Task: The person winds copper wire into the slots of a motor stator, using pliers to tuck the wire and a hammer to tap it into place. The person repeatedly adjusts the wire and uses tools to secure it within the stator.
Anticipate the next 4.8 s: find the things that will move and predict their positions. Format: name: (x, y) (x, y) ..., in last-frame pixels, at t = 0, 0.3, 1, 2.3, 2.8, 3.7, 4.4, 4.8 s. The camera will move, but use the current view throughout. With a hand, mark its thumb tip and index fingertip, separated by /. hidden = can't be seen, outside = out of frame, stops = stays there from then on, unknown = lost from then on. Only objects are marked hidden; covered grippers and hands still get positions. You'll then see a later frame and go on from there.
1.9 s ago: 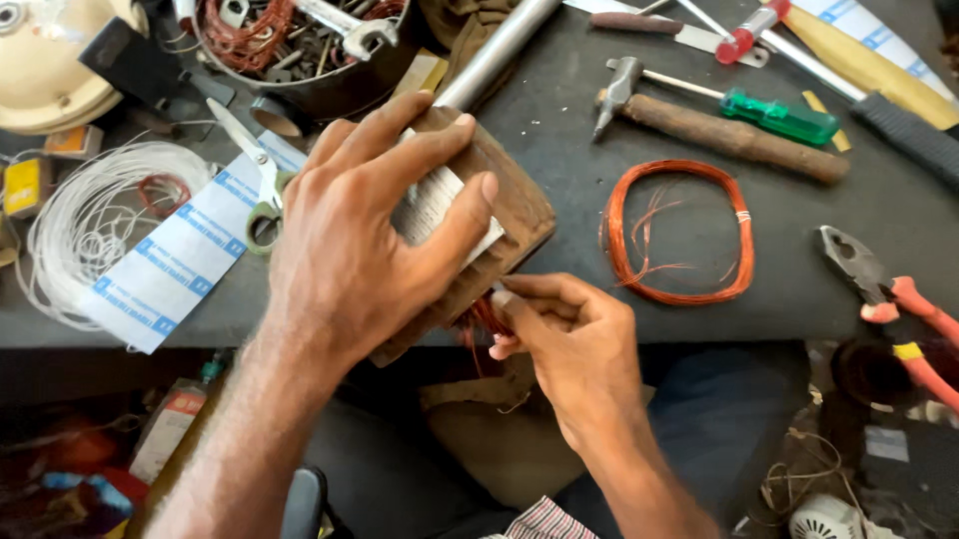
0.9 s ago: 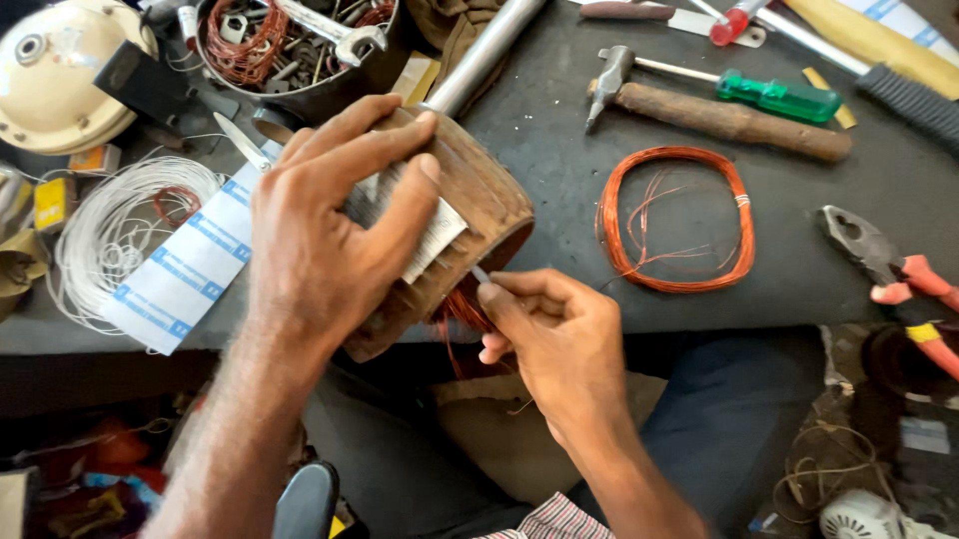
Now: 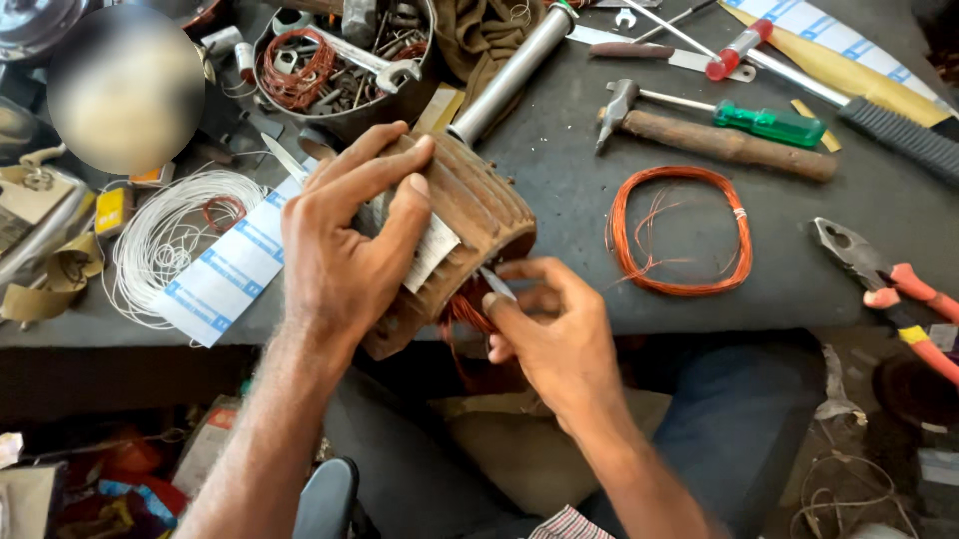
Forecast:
rusty ribbed motor stator: (432, 237) (425, 242) (426, 235) (426, 237) (438, 240) (472, 211) (382, 196) (394, 205)
small white insulation strip: (496, 283) (483, 280) (488, 277) (487, 279) (481, 274) (487, 259) (496, 240) (491, 252)
left hand: (412, 187)/(418, 141) (398, 197)/(400, 147) (406, 193)/(405, 145) (415, 182)/(417, 137) (410, 175)/(415, 140) (494, 135)/(470, 128) (396, 149)/(389, 161) (400, 172)/(392, 184)
right hand: (492, 299)/(500, 281) (484, 278)/(493, 269) (489, 286)/(489, 281) (491, 286)/(491, 284) (484, 287)/(499, 270) (494, 260)/(508, 261) (496, 247)/(506, 252) (490, 256)/(507, 263)

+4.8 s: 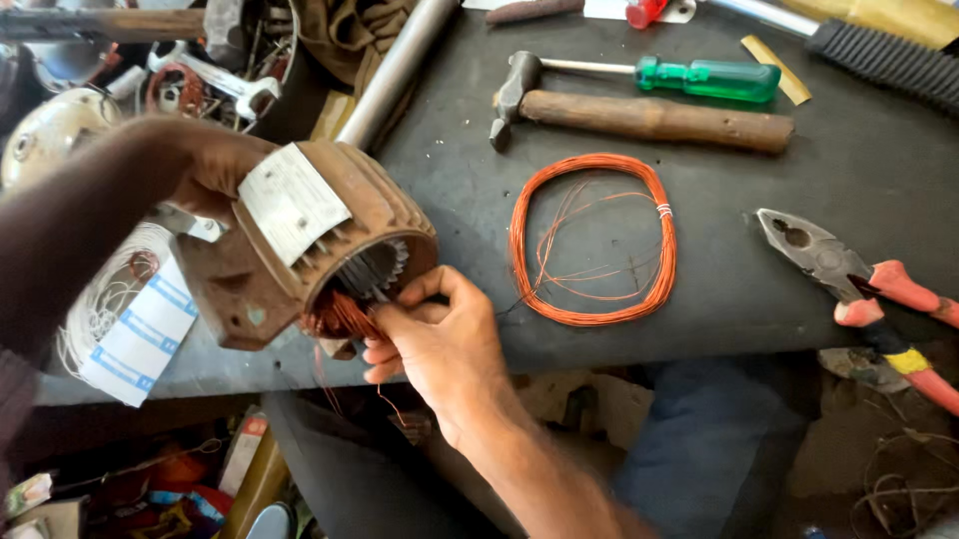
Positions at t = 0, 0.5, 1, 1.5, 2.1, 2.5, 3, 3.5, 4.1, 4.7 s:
rusty ribbed motor stator: (318, 237) (314, 260) (335, 270) (352, 273) (344, 268) (337, 252) (343, 251) (331, 245) (315, 243) (321, 238)
small white insulation strip: (379, 296) (381, 314) (380, 319) (391, 311) (392, 305) (392, 302) (393, 297) (388, 296) (388, 284) (390, 286)
left hand: (304, 205)/(319, 210) (305, 214)/(322, 205) (319, 233)/(328, 213) (328, 228)/(329, 242) (325, 199)/(335, 217) (327, 204)/(333, 216) (327, 208)/(333, 218) (308, 188)/(318, 197) (294, 186)/(300, 206) (300, 189)/(299, 194)
right hand: (375, 303)/(404, 302) (386, 324)/(409, 320) (385, 330)/(392, 333) (393, 322)/(396, 320) (399, 301)/(398, 303) (399, 301)/(408, 297) (395, 309)/(395, 294) (398, 310)/(398, 305) (397, 291)/(400, 291) (396, 286)/(397, 284)

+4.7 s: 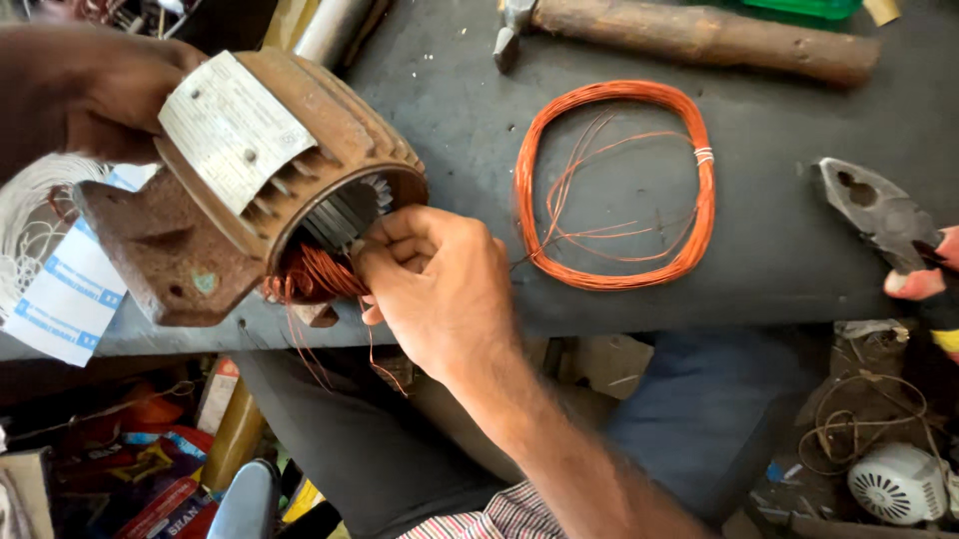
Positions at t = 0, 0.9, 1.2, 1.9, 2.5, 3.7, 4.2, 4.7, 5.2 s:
rusty ribbed motor stator: (270, 180) (292, 202) (303, 221) (300, 210) (306, 193) (122, 367) outside (277, 261) (269, 266)
left hand: (240, 116)/(240, 123) (276, 140)/(286, 156) (276, 151)/(288, 170) (274, 134)/(282, 158) (191, 53)/(244, 108) (422, 393)/(279, 349) (307, 487)/(195, 438) (341, 338)/(362, 312) (338, 386)/(339, 313)
right hand: (362, 248)/(363, 245) (362, 270)/(364, 280) (364, 258)/(364, 298) (346, 255)/(356, 293) (444, 190)/(467, 129) (4, 244)/(7, 90) outside (321, 389)/(340, 360) (332, 393)/(367, 338)

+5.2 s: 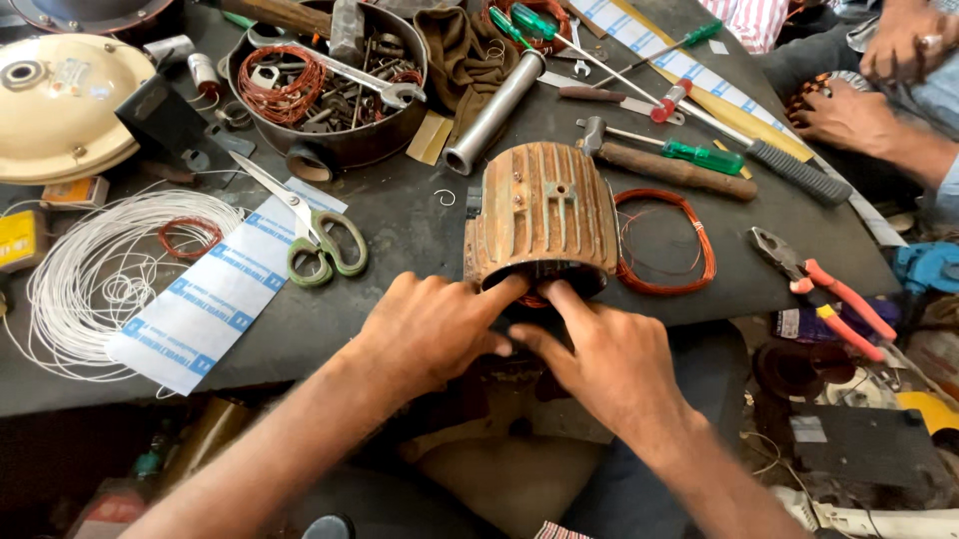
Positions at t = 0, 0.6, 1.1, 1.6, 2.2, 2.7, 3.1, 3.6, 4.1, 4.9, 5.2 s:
rusty ribbed motor stator: (542, 222) (546, 219) (561, 217) (551, 216) (555, 217) (557, 225) (552, 214) (563, 205) (563, 206) (562, 204) (569, 199)
left hand: (497, 343)/(508, 287) (496, 313)/(514, 284) (545, 338)/(522, 295) (530, 327)/(516, 288) (531, 319)/(521, 286) (531, 315)/(524, 304) (531, 274)/(468, 222) (550, 296)/(478, 219) (546, 289)/(482, 220) (528, 278)/(481, 219) (525, 279)/(486, 218)
right hand: (520, 330)/(548, 291) (537, 320)/(546, 295) (539, 309)/(547, 297) (543, 303)/(562, 296) (552, 313)/(560, 294) (573, 307)/(562, 291) (591, 295)/(633, 241) (572, 290)/(626, 233) (571, 283)/(625, 226) (573, 271)/(620, 231) (577, 273)/(625, 237)

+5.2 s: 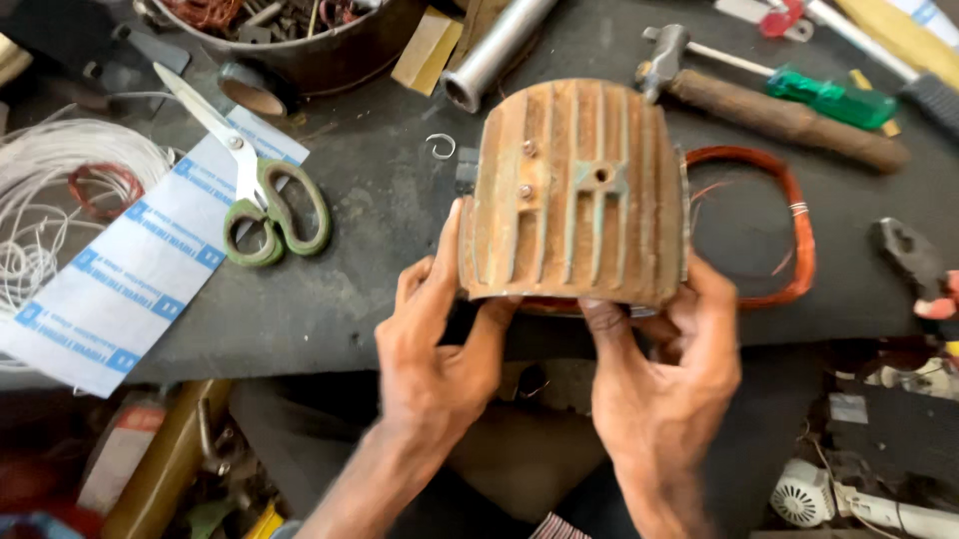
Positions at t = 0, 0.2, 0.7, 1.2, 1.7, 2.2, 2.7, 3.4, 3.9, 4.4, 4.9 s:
rusty ribbed motor stator: (575, 195) (561, 204) (558, 204) (548, 209) (525, 212) (548, 225) (552, 216) (555, 207) (561, 212) (564, 214) (573, 223)
red-tipped mallet with black grip: (908, 78) (908, 78) (908, 78) (908, 78) (908, 78) (854, 83) (954, 416) (692, 419) (626, 459) (576, 420) (676, 463)
left hand: (507, 295)/(452, 209) (511, 297)/(449, 212) (536, 340)/(514, 307) (525, 324)/(528, 300) (542, 322)/(515, 302) (562, 332)/(477, 306) (561, 325)/(421, 226) (548, 317)/(454, 205) (541, 327)/(464, 207) (533, 319)/(467, 211) (534, 326)/(478, 215)
right hand: (581, 295)/(659, 243) (583, 299)/(651, 245) (611, 347)/(699, 315) (669, 384)/(709, 367) (784, 89)/(789, 54) (834, 100)/(860, 59) (905, 396)/(900, 370) (701, 488)/(630, 410) (620, 460)/(643, 384) (568, 431)/(586, 366) (668, 462)/(706, 403)

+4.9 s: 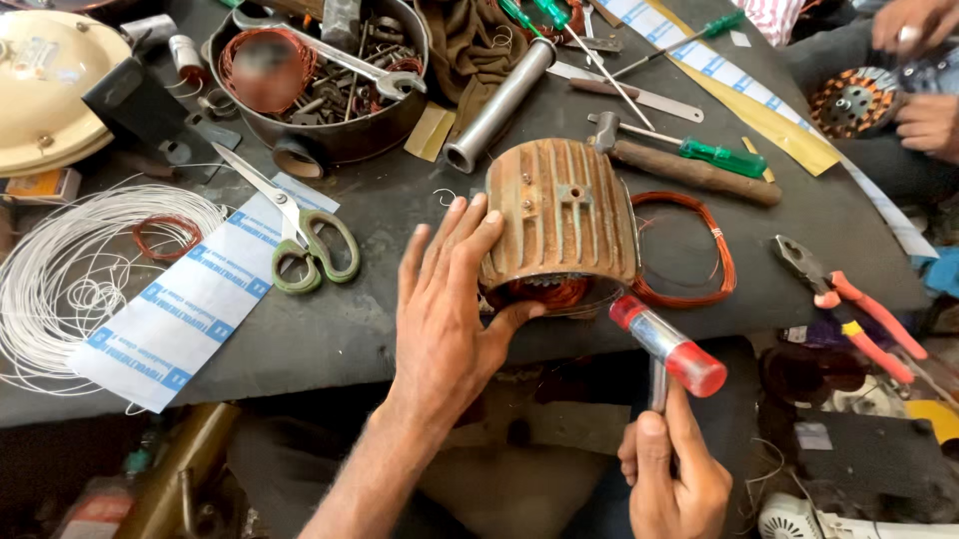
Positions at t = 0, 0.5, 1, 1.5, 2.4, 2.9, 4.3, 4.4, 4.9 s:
rusty ribbed motor stator: (559, 225) (556, 215) (553, 229) (549, 221) (496, 242) (519, 216) (499, 228) stops
red-tipped mallet with black grip: (656, 427) (693, 435) (747, 402) (762, 131) (784, 150) stops
left hand: (533, 311)/(492, 217) (565, 313)/(492, 204) (558, 316)/(474, 221) (551, 412)/(465, 375) (479, 153)/(454, 136) (514, 311)/(495, 298) (497, 362)/(494, 318) (509, 361)/(497, 318) (515, 380)/(485, 294)
right hand: (650, 423)/(673, 373) (687, 426)/(701, 377) (743, 399)/(742, 352) (743, 126)/(744, 105) (450, 459)/(531, 301) (599, 318)/(595, 283) (530, 342)/(541, 304) (530, 333)/(544, 303) (532, 318)/(536, 298)

